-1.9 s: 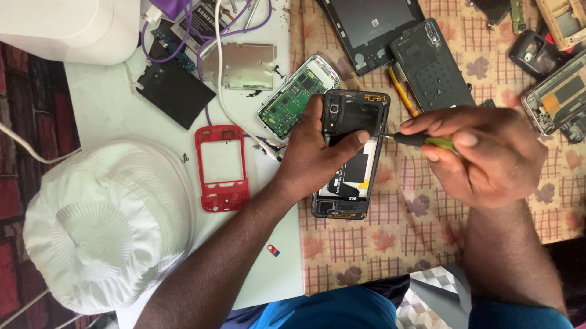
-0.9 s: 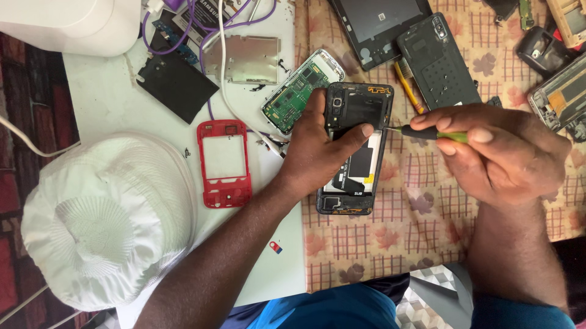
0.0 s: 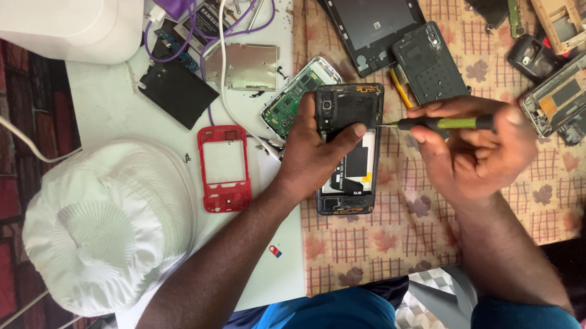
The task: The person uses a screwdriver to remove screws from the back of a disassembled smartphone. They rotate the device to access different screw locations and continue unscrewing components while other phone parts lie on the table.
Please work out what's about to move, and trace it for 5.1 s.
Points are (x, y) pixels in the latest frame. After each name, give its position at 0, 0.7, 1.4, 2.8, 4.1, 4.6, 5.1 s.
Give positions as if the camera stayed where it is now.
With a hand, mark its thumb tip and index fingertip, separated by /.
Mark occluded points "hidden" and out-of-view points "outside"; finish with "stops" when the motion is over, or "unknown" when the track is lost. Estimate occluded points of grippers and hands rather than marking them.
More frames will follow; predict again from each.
green and black screwdriver: (442, 123) (435, 127) (438, 124) (426, 138) (433, 131) stops
right hand: (421, 131)/(497, 106) (400, 138)/(485, 119) (404, 143)/(488, 115) (403, 150)/(464, 134) (416, 136)/(481, 131) (427, 131)/(498, 127) (419, 134)/(495, 127)

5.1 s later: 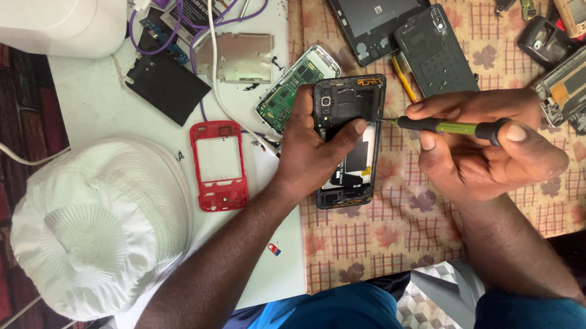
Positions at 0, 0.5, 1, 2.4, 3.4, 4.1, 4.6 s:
black smartphone with open back: (349, 142) (349, 142) (349, 141) (350, 141) (366, 135) (348, 144) (349, 155)
green and black screwdriver: (444, 127) (443, 125) (443, 128) (444, 126) (426, 93) (451, 120) (433, 161)
left hand: (362, 123)/(337, 100) (361, 122)/(337, 99) (363, 123)/(337, 100) (362, 122)/(338, 98) (317, 106)/(353, 88) (287, 105)/(367, 92) (295, 118)/(359, 82)
right hand: (424, 130)/(508, 125) (427, 131)/(504, 124) (424, 135)/(505, 123) (423, 129)/(505, 119) (392, 117)/(394, 106) (420, 140)/(419, 104) (405, 170)/(441, 133)

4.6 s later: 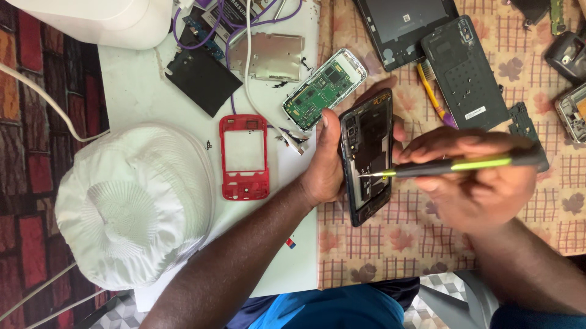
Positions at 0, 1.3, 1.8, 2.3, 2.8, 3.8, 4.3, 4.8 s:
green and black screwdriver: (452, 165) (441, 177) (440, 168) (442, 164) (444, 155) (433, 154) (437, 162) (436, 162)
left hand: (317, 116)/(382, 86) (331, 123)/(386, 75) (331, 125)/(378, 75) (332, 126)/(380, 75) (335, 125)/(376, 76) (335, 121)/(379, 76) (343, 120)/(383, 77) (342, 121)/(384, 76)
right hand: (423, 173)/(462, 138) (400, 171)/(444, 150) (498, 177)/(455, 121) (519, 157)/(435, 163) (409, 182)/(513, 159) (403, 155)/(508, 150) (414, 168)/(515, 159) (409, 162)/(514, 164)

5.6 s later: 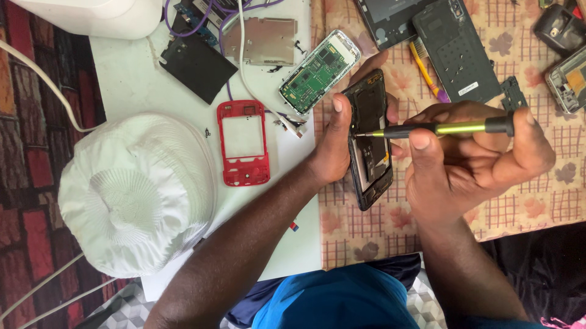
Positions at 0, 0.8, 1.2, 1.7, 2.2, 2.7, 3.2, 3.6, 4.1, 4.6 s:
right hand: (418, 132)/(522, 116) (415, 144)/(520, 132) (419, 142)/(518, 121) (417, 141)/(521, 119) (431, 131)/(529, 117) (422, 129)/(525, 115) (424, 131)/(527, 97) (430, 132)/(523, 113) (424, 137)/(527, 117) (418, 141)/(521, 131)

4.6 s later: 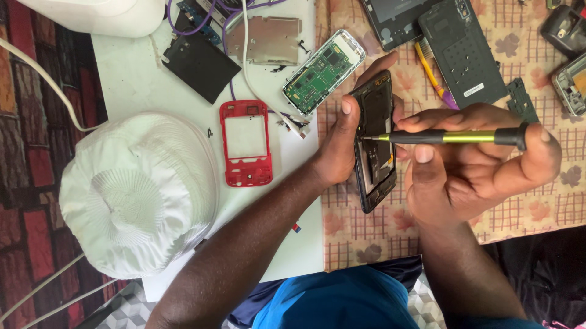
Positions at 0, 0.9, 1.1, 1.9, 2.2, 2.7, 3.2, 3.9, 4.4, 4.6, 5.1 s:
right hand: (423, 143)/(531, 135) (418, 142)/(535, 137) (414, 147)/(542, 137) (420, 143)/(541, 133) (423, 144)/(537, 138) (420, 142)/(540, 132) (409, 141)/(546, 136) (420, 141)/(543, 135) (413, 146)/(544, 134) (415, 146)/(547, 140) (411, 144)/(546, 139)

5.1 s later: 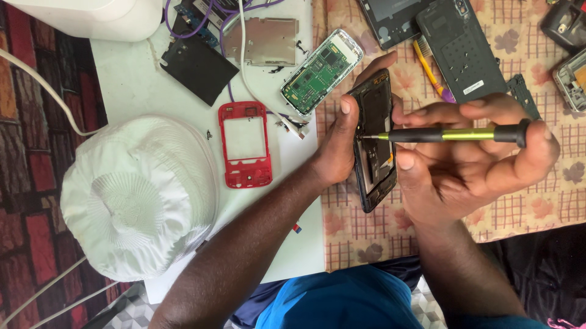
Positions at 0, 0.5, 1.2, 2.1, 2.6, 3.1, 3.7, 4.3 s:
black smartphone with open back: (373, 140) (373, 141) (372, 142) (373, 144) (372, 145) (374, 145) (363, 147) (372, 140)
green and black screwdriver: (444, 134) (458, 135) (400, 134) (394, 122) (531, 80) (507, 53) (496, 95) (446, 103)
left hand: (344, 105)/(387, 61) (341, 104)/(391, 57) (343, 104)/(382, 61) (349, 100)/(387, 67) (341, 99)/(390, 58) (340, 100)/(390, 57) (319, 74)/(392, 63) (339, 81)/(397, 94)
right hand: (408, 142)/(541, 134) (432, 138)/(574, 130) (368, 144)/(372, 136) (383, 122)/(390, 123) (492, 82)/(496, 83) (478, 71)/(482, 73) (452, 102)/(456, 97) (406, 114)/(415, 103)

